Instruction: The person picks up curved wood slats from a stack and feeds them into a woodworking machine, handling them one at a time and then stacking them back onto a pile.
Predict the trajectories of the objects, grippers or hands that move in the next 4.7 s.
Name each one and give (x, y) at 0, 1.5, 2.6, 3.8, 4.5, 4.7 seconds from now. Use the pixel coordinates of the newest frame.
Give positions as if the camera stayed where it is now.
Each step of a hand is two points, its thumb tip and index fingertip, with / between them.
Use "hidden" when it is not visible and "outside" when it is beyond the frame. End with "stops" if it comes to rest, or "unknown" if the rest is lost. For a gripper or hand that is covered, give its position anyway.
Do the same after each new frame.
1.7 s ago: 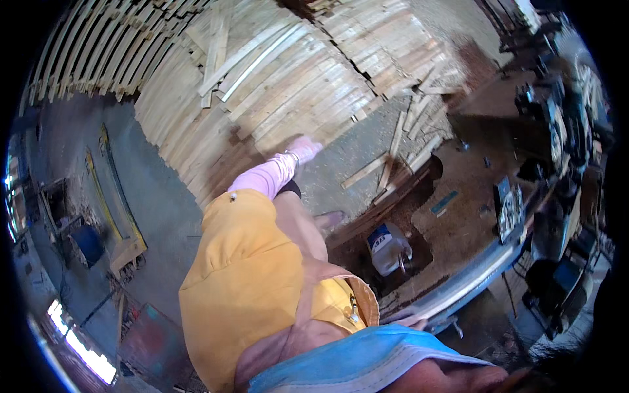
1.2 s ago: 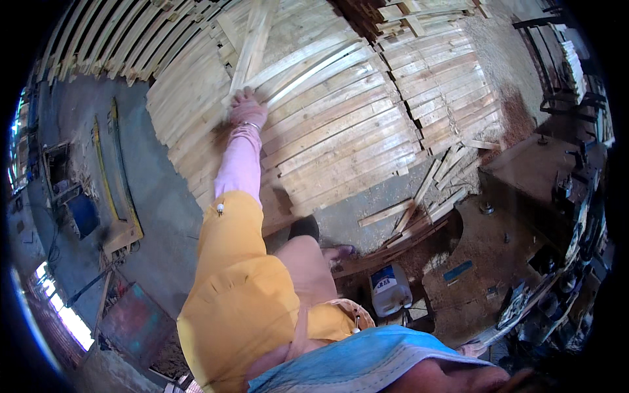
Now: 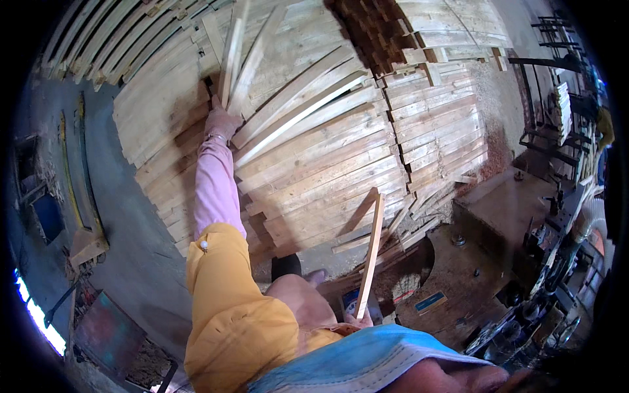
curved wood slat: (371, 255) (462, 385) (462, 385) hidden hidden hidden
bunch of curved wood slats: (241, 59) outside (486, 380) (487, 354) (445, 379) (464, 357)
left hand: (235, 117)/(214, 95) (414, 388)/(427, 373) (434, 364)/(437, 354) (430, 351)/(429, 327) (374, 269)/(366, 252) (319, 167)/(301, 151)
right hand: (346, 315)/(354, 302) (438, 384)/(448, 371) (424, 369)/(436, 358) (446, 353)/(455, 346) (401, 379)/(399, 380) (439, 363)/(440, 365)

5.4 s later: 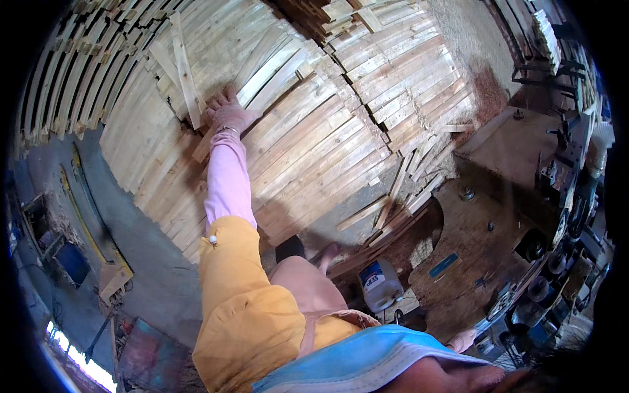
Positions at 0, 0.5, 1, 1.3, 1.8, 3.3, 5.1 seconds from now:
bunch of curved wood slats: (267, 77) (259, 75) (396, 223) (489, 349) (429, 360) (471, 347) (462, 358)
curved wood slat: hidden hidden hidden hidden (434, 344) (477, 314) hidden
left hand: (254, 111)/(227, 85) (248, 116)/(227, 101) (375, 238)/(385, 208) (456, 349)/(468, 331) (435, 345)/(439, 335) (459, 334)/(466, 320) (375, 338)/(377, 318)
right hand: (472, 329)/(473, 330) (475, 326)/(474, 329) (425, 309)/(443, 290) (410, 361)/(439, 335) (385, 360)/(397, 361) (474, 316)/(471, 314) (418, 362)/(425, 359)

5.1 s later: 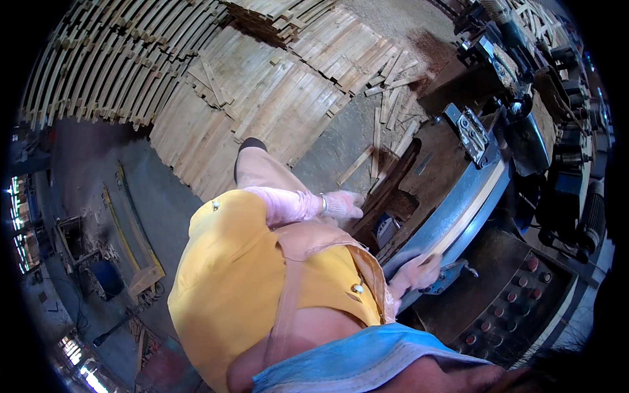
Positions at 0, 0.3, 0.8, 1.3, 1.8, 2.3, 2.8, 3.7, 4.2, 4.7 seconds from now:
bunch of curved wood slats: (470, 211) (491, 179) hidden hidden hidden hidden hidden hidden hidden hidden
pair of curved wood slats: hidden hidden (329, 114) (448, 174) (525, 195) (442, 258) (488, 189) hidden hidden hidden
pair of curved wood slats: hidden hidden hidden hidden (306, 113) (309, 112) (328, 109) (511, 211) (471, 235) (486, 209)
pair of curved wood slats: hidden hidden hidden hidden hidden hidden hidden (300, 106) (298, 107) (316, 107)
left hand: (360, 215)/(361, 202) (325, 159)/(318, 147) (320, 135)/(317, 119) (368, 140)/(369, 119) (304, 140)/(301, 119) (304, 138)/(302, 119) (333, 117)/(332, 102) (307, 130)/(300, 112) (294, 127)/(294, 112) (320, 115)/(314, 105)
right hand: (429, 252)/(440, 254) (468, 206)/(476, 205) (374, 199)/(386, 185) (380, 238)/(409, 235) (481, 225)/(493, 227) (393, 300)/(405, 302) (471, 220)/(477, 221) (456, 248)/(470, 252) (416, 282)/(428, 285) (460, 240)/(470, 242)

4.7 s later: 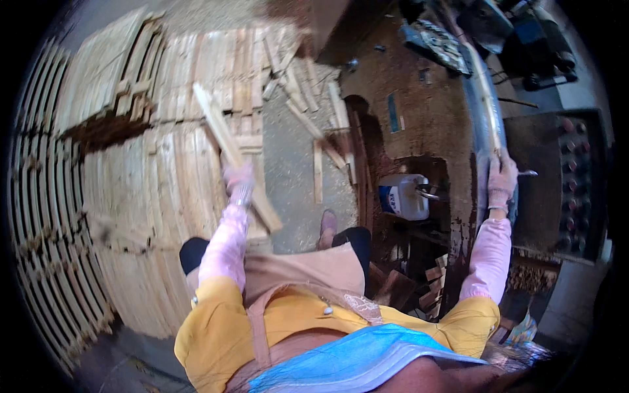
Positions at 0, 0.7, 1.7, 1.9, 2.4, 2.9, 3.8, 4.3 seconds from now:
pair of curved wood slats: (234, 157) (480, 146) (514, 97) (497, 61) (491, 155) (480, 81) hidden hidden
pair of curved wood slats: hidden hidden (203, 161) (203, 161) (206, 165) (247, 118) (487, 134) (487, 111)
left hand: (246, 161)/(229, 156) (279, 128)/(259, 110) (213, 187)/(201, 170) (213, 185)/(202, 168) (220, 185)/(202, 169) (249, 119)/(250, 119) (214, 196)/(190, 181) (210, 195)/(190, 181)
right hand: (494, 151)/(500, 145) (461, 243)/(482, 221) (496, 145)/(511, 138) (487, 91)/(502, 86) (491, 228)/(502, 220) (473, 114)/(478, 106) (487, 213)/(504, 199) (498, 193)/(508, 182)

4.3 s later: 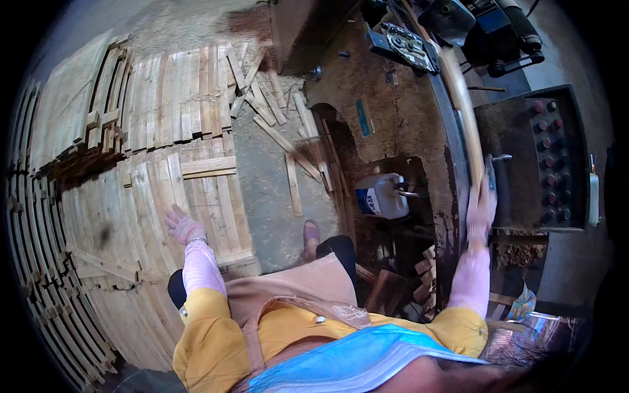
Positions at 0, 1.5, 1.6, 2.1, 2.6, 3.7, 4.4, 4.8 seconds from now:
pair of curved wood slats: (178, 192) (478, 116) (491, 92) (471, 140) (482, 59) (458, 86) hidden hidden
pair of curved wood slats: hidden (166, 194) (166, 194) (166, 194) (168, 190) (287, 120) (486, 85) (469, 55)
left hand: (194, 216)/(173, 203) (205, 187)/(185, 184) (192, 195)/(171, 194) (184, 217)/(163, 203) (181, 215)/(160, 202) (292, 102)/(301, 95) (243, 190)/(237, 187) (190, 215)/(165, 210)
right hand: (480, 190)/(489, 178) (478, 194)/(491, 179) (480, 160)/(493, 148) (476, 220)/(485, 207) (477, 104)/(485, 100) (379, 166)/(382, 128) (478, 154)/(493, 140) (469, 142)/(480, 129)

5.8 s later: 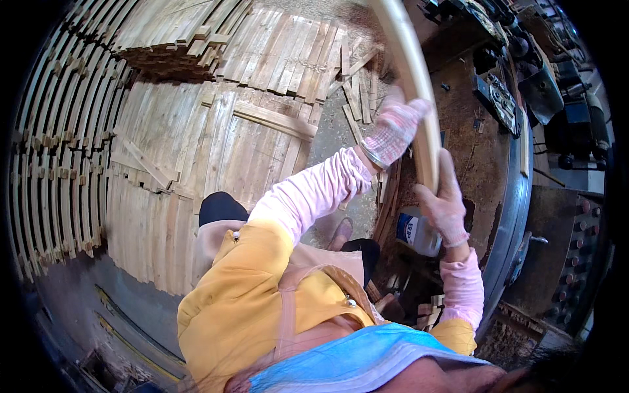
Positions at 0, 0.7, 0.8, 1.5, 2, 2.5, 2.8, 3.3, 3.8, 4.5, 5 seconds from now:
pair of curved wood slats: (413, 88) (570, 156) (575, 144) (522, 166) (524, 148) hidden hidden hidden hidden hidden hidden
bunch of curved wood slats: (218, 138) (216, 130) (218, 127) (240, 107) (352, 108) (405, 162) (401, 177) (341, 182) (458, 178) (505, 134) (522, 193)
pair of curved wood slats: hidden hidden hidden hidden hidden (519, 178) (567, 181) (557, 158) (525, 177) (535, 148) hidden
left hand: (415, 112)/(404, 95) (216, 164)/(197, 144) (214, 164)/(197, 144) (243, 143)/(224, 127) (349, 114)/(363, 99) (393, 127)/(408, 126) (360, 146)/(367, 142) (311, 164)/(312, 159) (404, 145)/(401, 148) (399, 89)/(396, 90) (451, 147)/(444, 145)
right hand: (426, 188)/(446, 154) (533, 199)/(547, 198) (534, 183)/(547, 183) (516, 220)/(526, 218) (416, 170)/(420, 143) (476, 254)/(509, 232) (509, 232)/(530, 225) (513, 210)/(526, 208) (492, 244)/(502, 237) (490, 172)/(491, 154) (478, 280)/(497, 269)

